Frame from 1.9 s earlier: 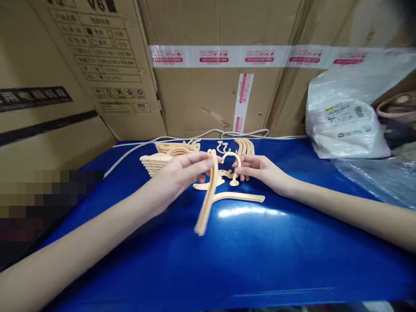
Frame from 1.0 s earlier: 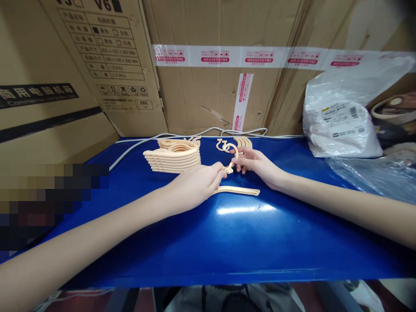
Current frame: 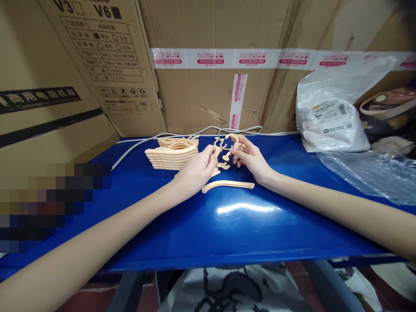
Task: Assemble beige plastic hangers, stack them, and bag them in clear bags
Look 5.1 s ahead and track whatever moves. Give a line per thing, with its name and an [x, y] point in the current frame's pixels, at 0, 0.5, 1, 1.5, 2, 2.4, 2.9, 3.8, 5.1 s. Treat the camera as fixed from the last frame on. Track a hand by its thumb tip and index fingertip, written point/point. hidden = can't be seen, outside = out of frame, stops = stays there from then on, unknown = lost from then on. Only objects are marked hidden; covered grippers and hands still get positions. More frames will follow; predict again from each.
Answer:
beige plastic hanger hook: [235, 140] [233, 140] [231, 142] [230, 142] [233, 143] [234, 143] [233, 144] [222, 137] [223, 143]
beige curved hanger arm: [203, 166] [197, 170] [203, 169] [205, 170] [202, 170] [202, 171] [201, 171] [205, 178] [208, 175]
left hand: [218, 155]/[221, 155] [224, 164]/[212, 172] [222, 165]/[216, 173] [223, 167]/[221, 170] [222, 170]/[219, 170] [224, 171]/[220, 171] [225, 168]/[225, 162] [224, 162]/[224, 161] [230, 169]/[222, 169]
right hand: [229, 151]/[231, 140] [229, 155]/[230, 135] [227, 155]/[228, 142] [228, 156]/[227, 146] [228, 157]/[232, 146] [229, 157]/[230, 140] [229, 158]/[226, 139] [215, 195]/[211, 184] [228, 162]/[224, 162]

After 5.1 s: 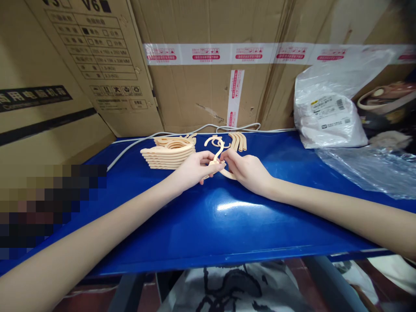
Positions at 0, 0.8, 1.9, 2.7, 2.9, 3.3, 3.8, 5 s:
beige plastic hanger hook: [220, 140] [216, 137] [217, 140] [218, 139] [218, 141] [222, 148] [219, 147] [228, 152]
beige curved hanger arm: [205, 173] [199, 173] [200, 172] [202, 175] [202, 175] [211, 172] [209, 172] [234, 179]
beige curved hanger arm: [232, 176] [232, 168] [233, 168] [239, 168] [239, 168] [241, 167] [217, 143] [225, 142]
left hand: [228, 167]/[220, 167] [216, 153]/[223, 156] [216, 157]/[222, 161] [217, 160]/[224, 162] [218, 161]/[224, 163] [221, 163]/[217, 177] [225, 161]/[219, 172] [226, 182]/[225, 181]
right hand: [226, 160]/[222, 160] [218, 166]/[226, 171] [219, 167]/[231, 174] [219, 167]/[231, 176] [220, 168]/[230, 176] [220, 169]/[226, 166] [220, 163]/[226, 159] [234, 153]/[230, 153]

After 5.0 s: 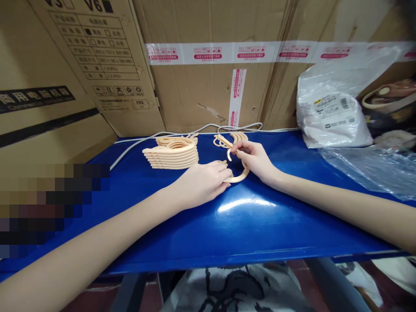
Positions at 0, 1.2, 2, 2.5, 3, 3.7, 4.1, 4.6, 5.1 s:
beige plastic hanger hook: [230, 152] hidden [232, 161] [236, 159] [237, 148] [237, 145] [236, 143] [236, 150] [236, 145]
beige curved hanger arm: [236, 179] [230, 179] [229, 180] [228, 179] [233, 166] [234, 165] [234, 165] [233, 169] [233, 164]
beige curved hanger arm: [227, 142] [230, 157] [235, 159] [241, 156] [242, 145] [240, 142] [239, 139] [238, 147] [239, 143]
left hand: [228, 182]/[227, 181] [214, 166]/[212, 166] [215, 165]/[213, 168] [214, 154]/[212, 154] [215, 153]/[208, 161] [216, 158]/[211, 167] [213, 158]/[209, 168] [213, 158]/[209, 169] [215, 161]/[208, 171]
right hand: [236, 153]/[232, 153] [221, 172]/[225, 172] [218, 182]/[219, 181] [217, 181]/[222, 178] [222, 167]/[226, 169] [222, 168]/[224, 166] [224, 172]/[230, 169] [224, 174]/[228, 173] [224, 168]/[230, 169]

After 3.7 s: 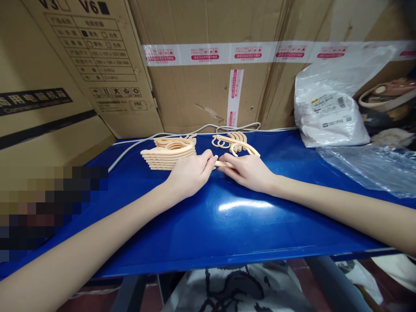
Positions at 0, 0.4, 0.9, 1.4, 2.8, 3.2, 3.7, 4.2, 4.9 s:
left hand: [215, 159]/[209, 167] [212, 158]/[207, 169] [211, 158]/[208, 170] [214, 161]/[207, 171] [208, 167]/[207, 168] [215, 169]/[206, 168] [215, 171]/[208, 170] stops
right hand: [220, 169]/[222, 167] [222, 172]/[228, 169] [223, 174]/[227, 173] [223, 168]/[229, 169] [224, 168]/[231, 171] [222, 170]/[233, 173] [222, 171]/[230, 174] [223, 172]/[228, 171] [223, 172]/[226, 170]

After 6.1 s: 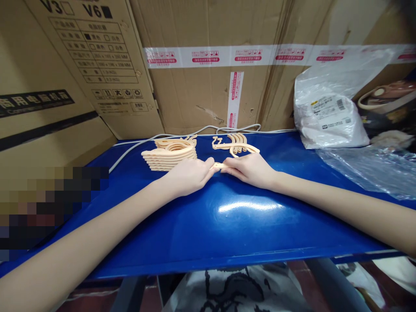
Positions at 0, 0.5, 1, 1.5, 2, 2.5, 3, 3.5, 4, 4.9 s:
beige plastic hanger hook: [233, 147] [233, 146] [233, 146] [233, 148] [233, 147] [232, 148] [231, 153] [229, 157] [231, 152] [233, 145]
beige curved hanger arm: [237, 144] [236, 143] [236, 143] [236, 145] [236, 143] [236, 145] [234, 150] [230, 153] [233, 149] [235, 141]
left hand: [217, 168]/[208, 172] [219, 168]/[208, 175] [215, 170]/[206, 169] [217, 170]/[207, 174] [218, 172]/[206, 174] [215, 172]/[206, 170] [215, 172]/[205, 170] [215, 173]/[205, 172] [215, 173]/[207, 172] [220, 170]/[213, 180]

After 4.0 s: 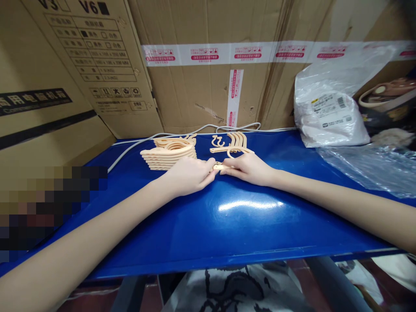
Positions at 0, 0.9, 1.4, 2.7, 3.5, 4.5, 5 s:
beige curved hanger arm: [231, 168] [231, 168] [228, 169] [228, 174] [230, 173] [233, 176] [231, 180]
beige curved hanger arm: [233, 148] [235, 140] [230, 143] [224, 150] [223, 148] [223, 146] [223, 143]
short beige hanger extension: [207, 170] [206, 171] [205, 171] [186, 162] [184, 162] [196, 160] [217, 162]
left hand: [214, 172]/[207, 171] [219, 169]/[213, 179] [217, 169]/[210, 180] [216, 175]/[214, 173] [216, 168]/[216, 171] [226, 171]/[224, 171] [230, 184]/[222, 179]
right hand: [221, 172]/[227, 174] [222, 172]/[224, 171] [223, 167]/[224, 168] [227, 154]/[226, 158] [235, 155]/[226, 156] [235, 153]/[225, 153] [236, 151]/[225, 152]

